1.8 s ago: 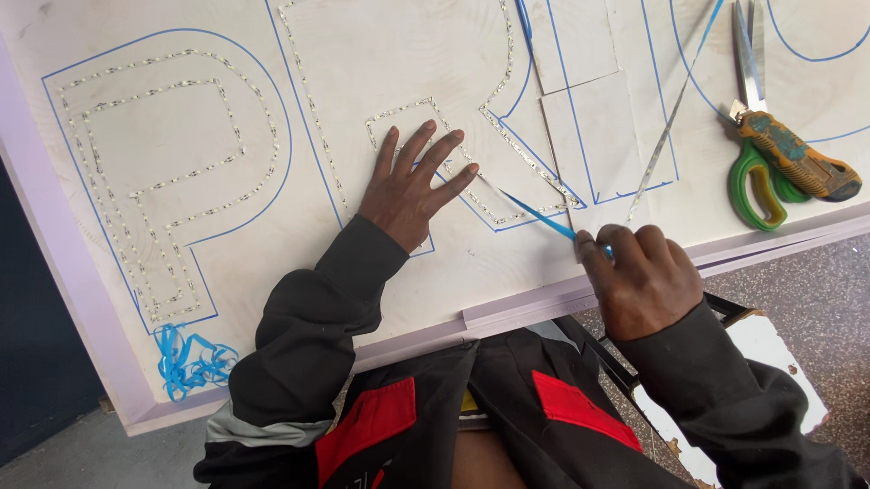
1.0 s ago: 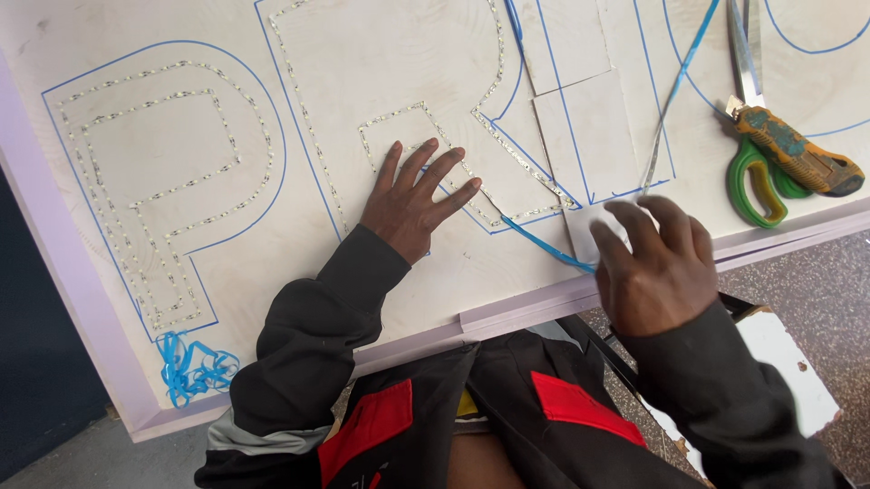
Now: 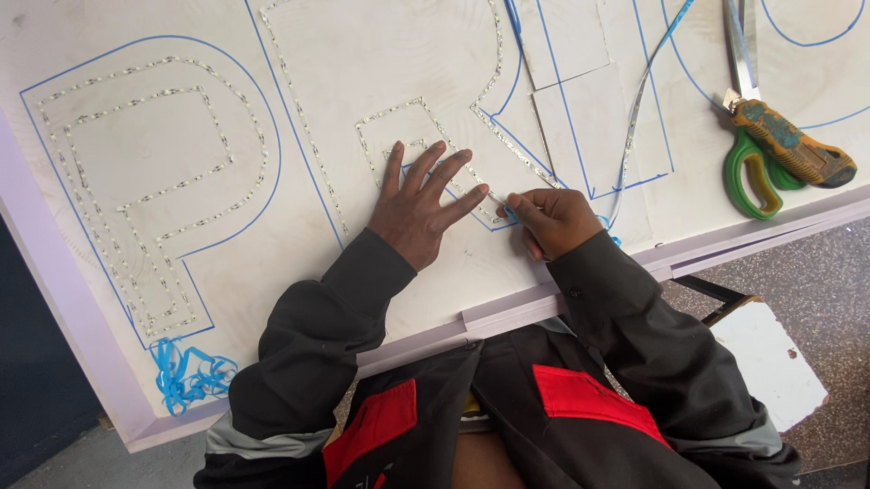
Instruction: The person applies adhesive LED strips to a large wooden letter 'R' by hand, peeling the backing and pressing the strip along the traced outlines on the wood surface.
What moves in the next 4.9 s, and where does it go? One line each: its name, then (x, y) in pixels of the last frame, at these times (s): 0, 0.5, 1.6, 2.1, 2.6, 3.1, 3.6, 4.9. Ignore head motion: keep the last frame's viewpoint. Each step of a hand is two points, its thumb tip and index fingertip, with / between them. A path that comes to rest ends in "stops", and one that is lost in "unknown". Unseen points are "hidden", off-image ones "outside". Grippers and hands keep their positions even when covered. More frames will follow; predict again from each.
LED strip with blue backing: (623, 174) (635, 176) (628, 151) (625, 148) (640, 138) (638, 127) (642, 104) (541, 143)
peeled blue backing ribbon: (608, 231) (617, 224) hidden hidden (567, 168) (570, 166) hidden (540, 130)
left hand: (439, 214)/(484, 193) (442, 219)/(488, 198) (445, 217)/(488, 196) (459, 221)/(492, 199) (478, 224)/(490, 214) (491, 213)/(517, 195) (491, 221)/(514, 204) (489, 221)/(510, 205)
right hand: (509, 195)/(507, 216) (515, 206)/(520, 205) (511, 189)/(521, 188) (520, 185)/(525, 181) (541, 180)/(549, 174) (543, 180)/(555, 172) (531, 168)/(534, 164) (544, 168)/(541, 163)

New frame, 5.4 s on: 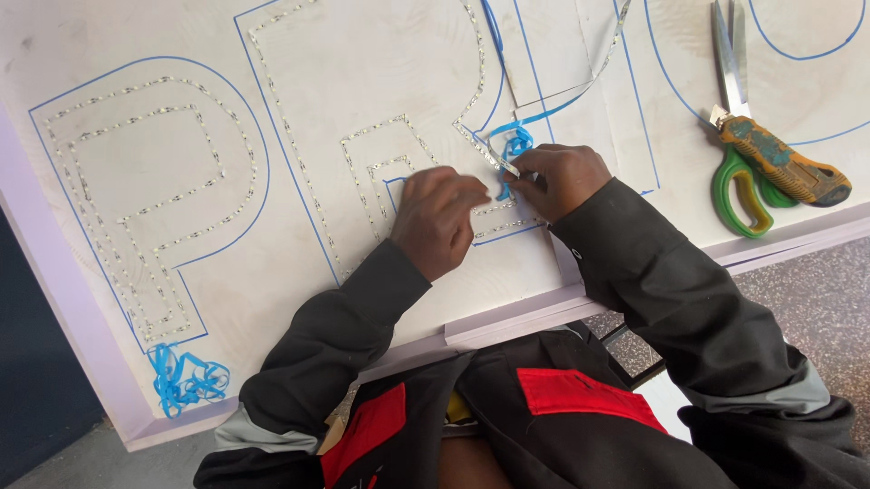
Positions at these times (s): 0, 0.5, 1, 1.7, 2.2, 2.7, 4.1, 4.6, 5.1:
LED strip with blue backing: (500, 160) (496, 158) (492, 156) (501, 151) (502, 151) (506, 153) (497, 144) (506, 170) (482, 147)
peeled blue backing ribbon: (515, 144) (507, 147) (498, 141) (493, 151) (487, 174) (499, 187) (510, 157) (506, 158) (492, 153)
left hand: (466, 216)/(488, 202) (487, 176)/(482, 177) (491, 191)/(488, 186) (491, 193)/(490, 192) (481, 188)/(486, 168) (510, 197)/(498, 171) (504, 196)/(496, 194) (493, 194)/(485, 190) (451, 157)/(448, 157)
right hand: (517, 178)/(514, 168) (514, 179)/(508, 170) (505, 182)/(508, 173) (515, 182)/(517, 176) (518, 184)/(518, 175) (517, 180)/(514, 164) (561, 223)/(524, 207) (573, 226)/(533, 206) (556, 219)/(524, 211)

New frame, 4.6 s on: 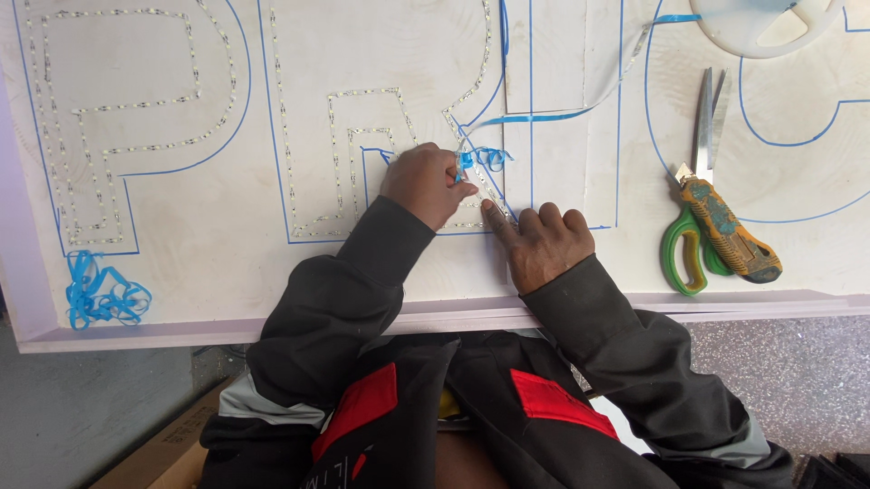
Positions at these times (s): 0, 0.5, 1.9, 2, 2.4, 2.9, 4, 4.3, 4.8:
LED strip with blue backing: (478, 170) (461, 141) (447, 100) (440, 99) (432, 101) (432, 91) (429, 73) stops
peeled blue backing ribbon: (483, 159) (469, 150) (417, 108) (413, 106) (416, 103) (408, 102) (397, 147) (399, 140) (384, 145)
left hand: (462, 190)/(454, 184) (430, 142)/(426, 141) (450, 133)/(427, 121) (447, 124)/(422, 117) (439, 118)/(416, 111) (442, 112)/(413, 106) (436, 89)/(412, 89) stops
right hand: (525, 240)/(494, 211) (512, 229)/(485, 214) (502, 213)/(486, 211) (499, 214)/(488, 214) (495, 212)/(493, 221) (493, 209)/(486, 210) (470, 179)/(467, 188) (453, 153)/(452, 159) (443, 142)/(432, 139)

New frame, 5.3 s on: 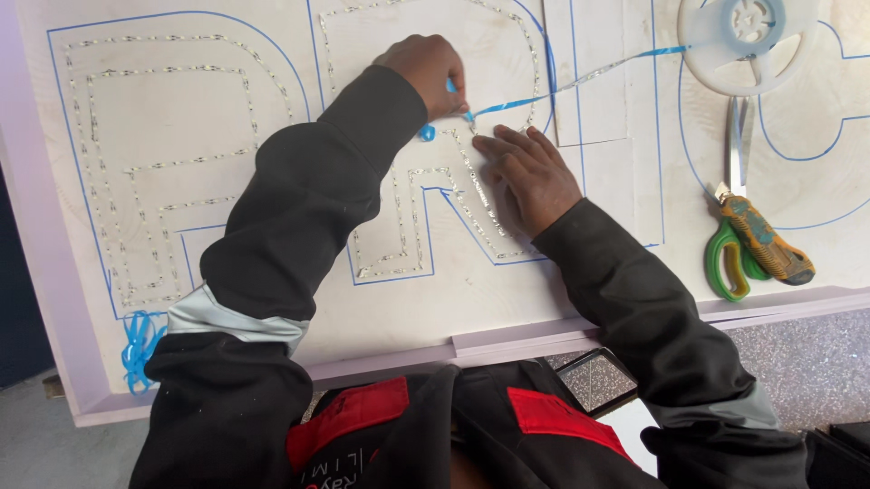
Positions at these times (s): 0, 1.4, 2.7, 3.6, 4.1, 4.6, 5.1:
peeled blue backing ribbon: (428, 130) (445, 92) (444, 86) stops
left hand: (468, 106)/(457, 104) (478, 136)/(492, 120) (475, 130)/(479, 133) (477, 119)/(480, 127) (473, 128)/(478, 132) (474, 129)/(467, 122) (472, 123)/(454, 123)
right hand: (502, 171)/(481, 152) (479, 127)/(517, 119) (476, 117)/(510, 120) (493, 117)/(514, 122) (484, 116)/(517, 118) (499, 112)/(520, 118) (488, 116)/(510, 117)

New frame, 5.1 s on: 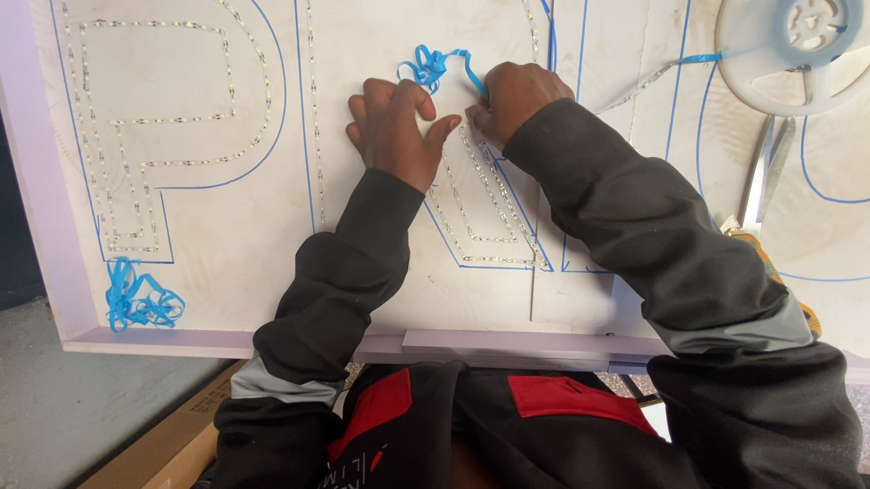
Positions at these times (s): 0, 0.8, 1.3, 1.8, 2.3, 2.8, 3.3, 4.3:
LED strip with blue backing: (469, 120) (472, 118) (495, 109) (502, 103) (501, 85) (503, 79) (509, 61) (512, 67)
peeled blue backing ribbon: (428, 67) (426, 72) (429, 70) (434, 70) (438, 70) (442, 70) (447, 67) (468, 13)
left hand: (452, 118)/(427, 118) (431, 153)/(458, 121) (443, 141)/(457, 123) (454, 133)/(481, 113) (461, 135)/(484, 122) (452, 119)/(492, 110) (464, 104)/(496, 108) (462, 95)/(507, 91)
right hand: (473, 110)/(498, 115) (468, 112)/(493, 130) (503, 89)/(508, 101) (511, 96)/(540, 77) (504, 73)/(527, 53) (498, 65)/(513, 48) (493, 24)/(522, 40) (529, 56)/(527, 45)

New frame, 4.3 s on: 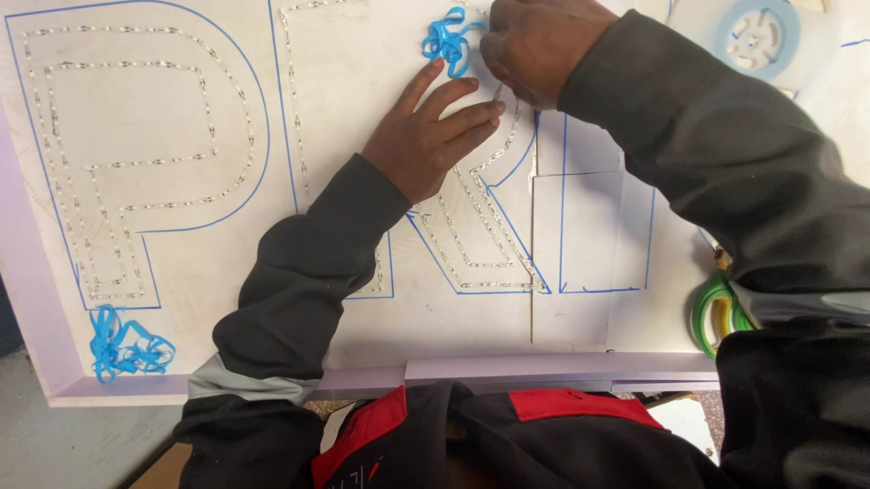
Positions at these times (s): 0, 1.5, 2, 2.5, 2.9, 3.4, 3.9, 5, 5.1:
LED strip with blue backing: (498, 92) (486, 56) (486, 40) (503, 46) (493, 46) outside (523, 10) (734, 50) (752, 50)
peeled blue backing ribbon: (449, 39) (452, 45) (455, 44) (464, 33) (466, 43) (444, 34) outside (486, 67) (486, 67)
white plastic LED strip reel: (752, 38) (752, 38) (752, 38) (752, 38) (752, 38) (752, 38) outside outside outside
left hand: (448, 125)/(494, 119) (449, 126)/(485, 122) (443, 138)/(512, 84) (447, 145)/(526, 85) (450, 62)/(459, 2) outside outside outside outside
right hand: (512, 79)/(510, 68) (478, 8)/outside (472, 2)/outside (479, 3)/outside (481, 18)/(473, 13) outside (611, 21)/outside (824, 41)/outside (827, 43)/outside

